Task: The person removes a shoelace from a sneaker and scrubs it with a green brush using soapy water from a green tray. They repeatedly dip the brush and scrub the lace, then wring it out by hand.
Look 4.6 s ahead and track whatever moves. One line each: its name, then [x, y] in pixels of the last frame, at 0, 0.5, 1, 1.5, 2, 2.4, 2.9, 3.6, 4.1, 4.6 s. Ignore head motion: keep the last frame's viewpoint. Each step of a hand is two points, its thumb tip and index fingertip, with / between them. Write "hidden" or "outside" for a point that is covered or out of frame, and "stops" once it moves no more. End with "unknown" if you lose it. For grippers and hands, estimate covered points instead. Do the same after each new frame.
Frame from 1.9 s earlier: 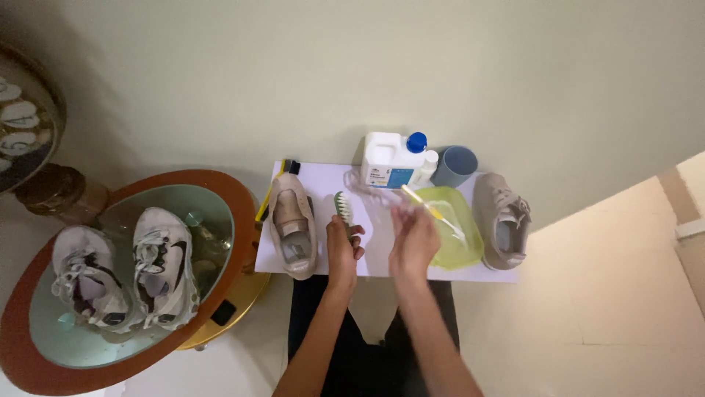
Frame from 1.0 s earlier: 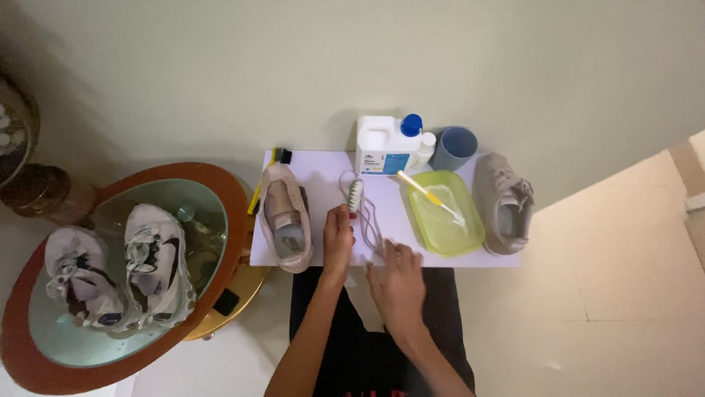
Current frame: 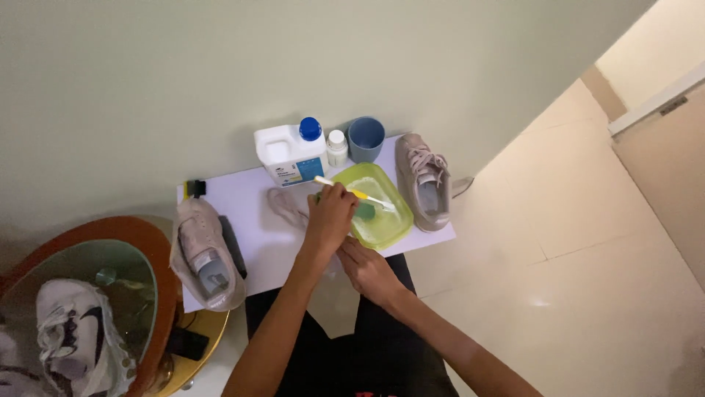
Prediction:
green scrub brush: [359, 210] [375, 223] [357, 210] [355, 205] [348, 207] [336, 207] [299, 239] [293, 225] [290, 221] [299, 234]
beige shoelace: [293, 211] [298, 215] [290, 210] [287, 208] [284, 208] [279, 208] [288, 217] [289, 215] [296, 227] [286, 219]
left hand: [356, 204]/[354, 207] [371, 217]/[370, 218] [349, 206]/[352, 207] [345, 203]/[349, 201] [337, 205]/[342, 202] [327, 205]/[327, 197] [296, 238]/[288, 233] [288, 232]/[287, 229] [277, 232]/[278, 236] [294, 245]/[295, 244]
right hand: [337, 257]/[334, 252] [341, 259]/[338, 257] [340, 257]/[331, 249] [340, 258]/[331, 242] [339, 258]/[327, 239] [319, 256]/[318, 238] [321, 243]/[317, 242] stops

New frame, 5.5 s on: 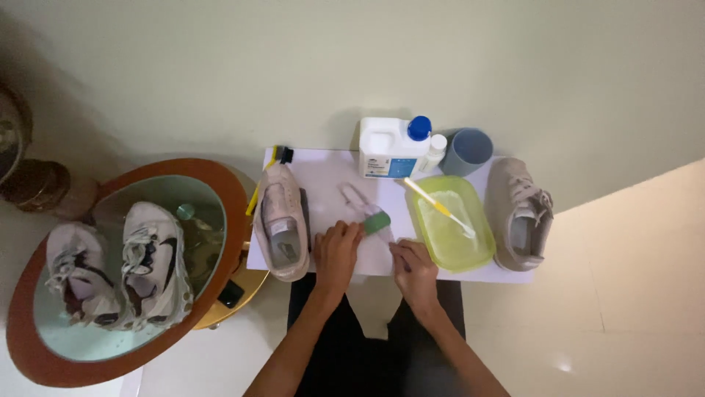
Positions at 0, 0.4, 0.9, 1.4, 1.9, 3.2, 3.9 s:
green scrub brush: [370, 226] [328, 176] [380, 235] [336, 180] [378, 234] [341, 189] [373, 221]
left hand: [358, 225]/[357, 233] [328, 190]/[326, 196] [364, 242]/[367, 250] [325, 198]/[333, 196] [359, 246]/[372, 243] [326, 186]/[331, 204] [363, 221]/[362, 235]

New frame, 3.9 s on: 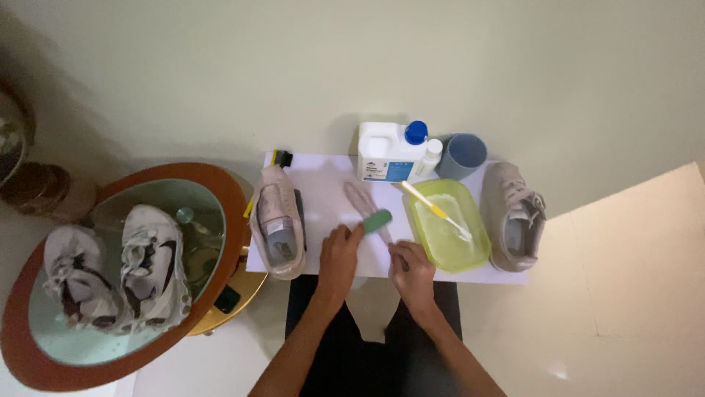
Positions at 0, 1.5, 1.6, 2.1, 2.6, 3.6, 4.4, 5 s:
green scrub brush: [371, 224] [367, 219] [380, 241] [335, 191] [376, 241] [378, 241] [382, 241] [343, 194]
beige shoelace: [366, 206] [361, 209] [364, 213] [366, 217] [362, 213] [364, 212] [363, 214] [369, 221]
left hand: [362, 223]/[360, 237] [351, 238]/[358, 228] [365, 255]/[373, 243] [321, 192]/[330, 207] [362, 254]/[366, 253] [365, 254]/[367, 249] [372, 251]/[372, 249] [336, 211]/[337, 212]

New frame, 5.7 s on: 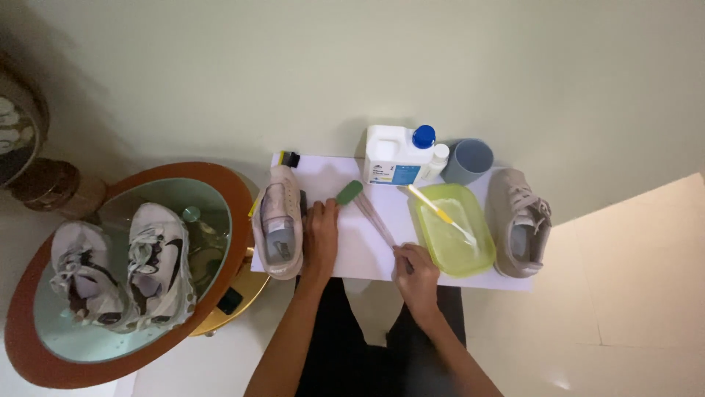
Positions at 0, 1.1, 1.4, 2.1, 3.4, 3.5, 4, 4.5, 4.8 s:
green scrub brush: [345, 196] [344, 192] [373, 212] [343, 190] [321, 175] [321, 173] [371, 226] [329, 181] [380, 238]
left hand: [334, 207]/[334, 210] [333, 201]/[333, 209] [361, 226]/[360, 229] [333, 198]/[331, 210] [316, 190]/[317, 189] [316, 193]/[317, 187] [361, 235]/[356, 237] [325, 193]/[326, 197] [371, 250]/[370, 250]

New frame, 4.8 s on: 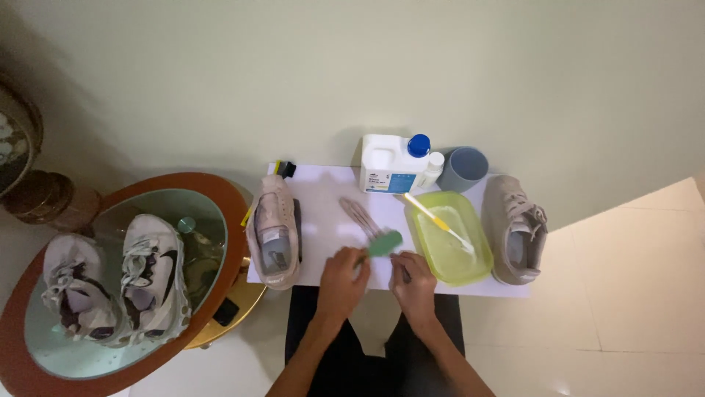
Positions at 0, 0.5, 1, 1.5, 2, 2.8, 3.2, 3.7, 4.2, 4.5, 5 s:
green scrub brush: [377, 247] [333, 195] [375, 255] [330, 195] [370, 247] [367, 225] [370, 235] [347, 210] [350, 215] [352, 217] [356, 209]
beige shoelace: [363, 221] [367, 227] [364, 222] [370, 222] [366, 220] [373, 232] [365, 217] [371, 230] [374, 229] stops
left hand: [368, 259]/[367, 259] [327, 207]/[326, 207] [363, 270]/[362, 264] [328, 212]/[327, 211] [362, 254]/[359, 251] [353, 239]/[354, 236] [360, 246]/[358, 242] [339, 224]/[339, 227] [344, 230]/[343, 224] [344, 233]/[341, 223] [353, 219]/[346, 211]

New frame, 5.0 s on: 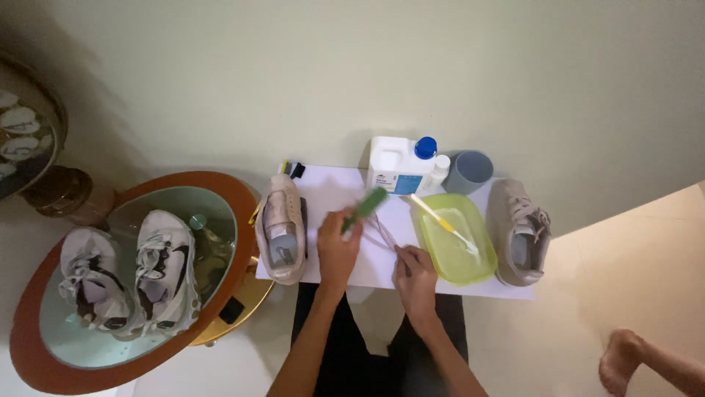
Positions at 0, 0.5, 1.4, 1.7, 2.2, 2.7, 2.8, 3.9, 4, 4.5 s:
green scrub brush: [363, 208] [367, 214] [327, 189] [319, 186] [325, 189] stops
beige shoelace: [383, 232] [380, 227] [374, 229] [373, 227] [369, 221] [382, 239] [383, 237] [390, 202] [373, 207] [375, 209]
left hand: [360, 218]/[354, 210] [357, 224]/[357, 226] [325, 206]/[326, 199] [323, 198]/[318, 188] [346, 216]/[352, 199] [377, 232]/[377, 232] [378, 226]/[379, 230] [372, 213]/[376, 203] [351, 223]/[355, 206] [377, 213]/[375, 205]
right hand: [401, 257]/[397, 247] [401, 259]/[397, 252] [402, 265]/[398, 258] [402, 263]/[397, 254] [396, 264]/[389, 241] [392, 252]/[391, 247] [393, 249]/[393, 245] [418, 195]/[404, 181] [410, 203]/[396, 192] [379, 221]/[369, 189]

